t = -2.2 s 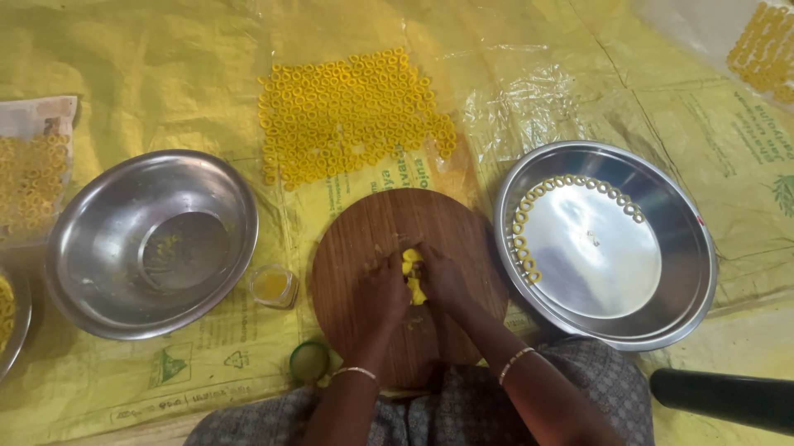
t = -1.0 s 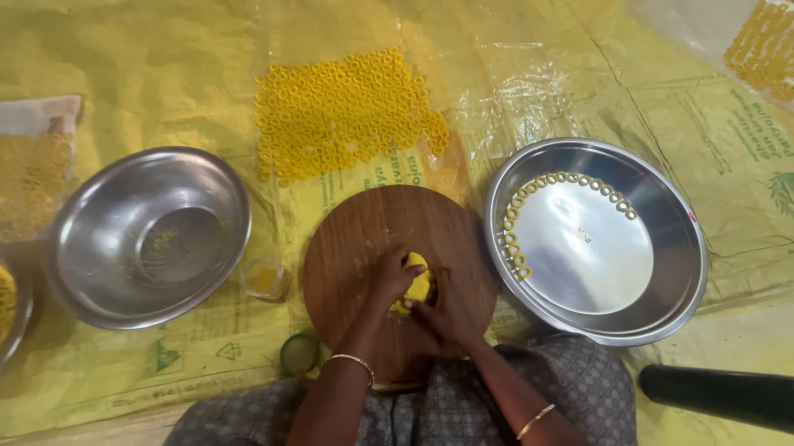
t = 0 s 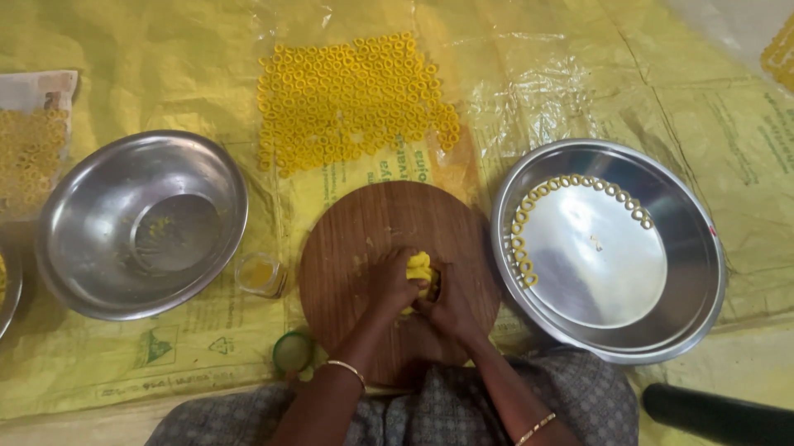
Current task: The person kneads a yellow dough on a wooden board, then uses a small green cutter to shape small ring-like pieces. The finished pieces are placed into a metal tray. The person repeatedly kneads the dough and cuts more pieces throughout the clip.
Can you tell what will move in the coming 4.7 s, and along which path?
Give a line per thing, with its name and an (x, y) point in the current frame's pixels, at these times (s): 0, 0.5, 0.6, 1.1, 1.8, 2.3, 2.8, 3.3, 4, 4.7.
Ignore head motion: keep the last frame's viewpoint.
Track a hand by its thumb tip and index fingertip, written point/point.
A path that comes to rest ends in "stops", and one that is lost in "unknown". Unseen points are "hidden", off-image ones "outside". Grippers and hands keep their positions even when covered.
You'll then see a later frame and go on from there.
yellow dough lump: (417, 274) (421, 271) (422, 273) (419, 277) (421, 288) (435, 297) (410, 264) (408, 290) (412, 284) (415, 285)
left hand: (426, 282)/(417, 252) (409, 258)/(414, 239) (413, 268)/(413, 237) (403, 274)/(409, 251) (433, 311)/(424, 288) (443, 308)/(432, 270) (409, 246)/(387, 230) (405, 257)/(396, 250) (423, 238)/(417, 239) (427, 245)/(416, 238)
right hand: (413, 300)/(431, 263) (412, 292)/(433, 258) (416, 293)/(433, 259) (430, 295)/(428, 260) (451, 269)/(440, 270) (452, 268)/(440, 267) (415, 290)/(420, 254) (420, 305)/(422, 272) (421, 297)/(428, 274) (424, 306)/(422, 270)

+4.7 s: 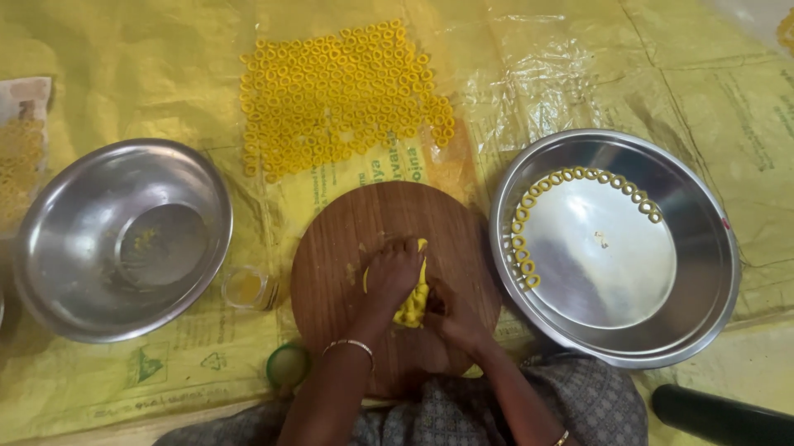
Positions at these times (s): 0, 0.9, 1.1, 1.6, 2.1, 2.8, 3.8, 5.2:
yellow dough lump: (411, 295) (401, 284) (398, 277) (405, 300) (416, 325) (414, 309) (426, 305) (405, 254)
left hand: (422, 252)/(411, 245) (434, 285)/(422, 269) (427, 249)/(415, 248) (436, 341)/(421, 305) (399, 292)/(384, 295) (421, 259)/(420, 251) (435, 270)/(430, 258) (430, 298)/(411, 260)
right hand: (420, 318)/(418, 279) (436, 301)/(425, 289) (436, 306)/(424, 279) (444, 296)/(435, 285) (419, 321)/(426, 310) (439, 297)/(443, 290) (443, 317)/(434, 294) (450, 292)/(442, 287)

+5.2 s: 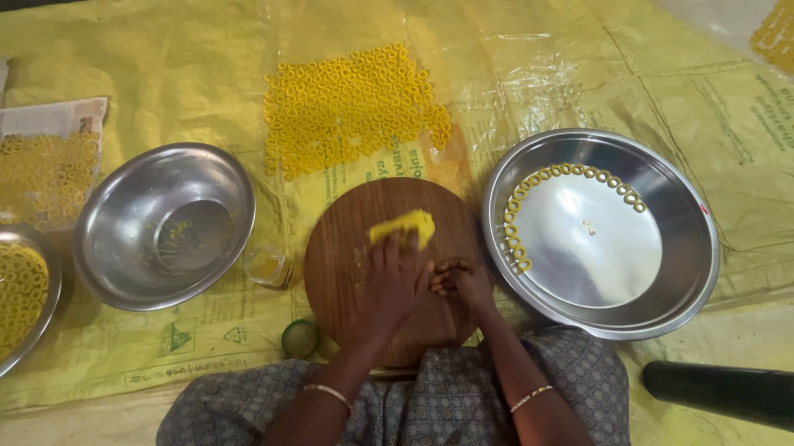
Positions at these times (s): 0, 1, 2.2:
yellow dough lump: (404, 228) (405, 269) (410, 247)
left hand: (427, 266)/(410, 234) (407, 298)/(397, 281) (358, 274)/(347, 272)
right hand: (450, 273)/(443, 270) (409, 263)/(408, 244) (383, 234)/(390, 219)

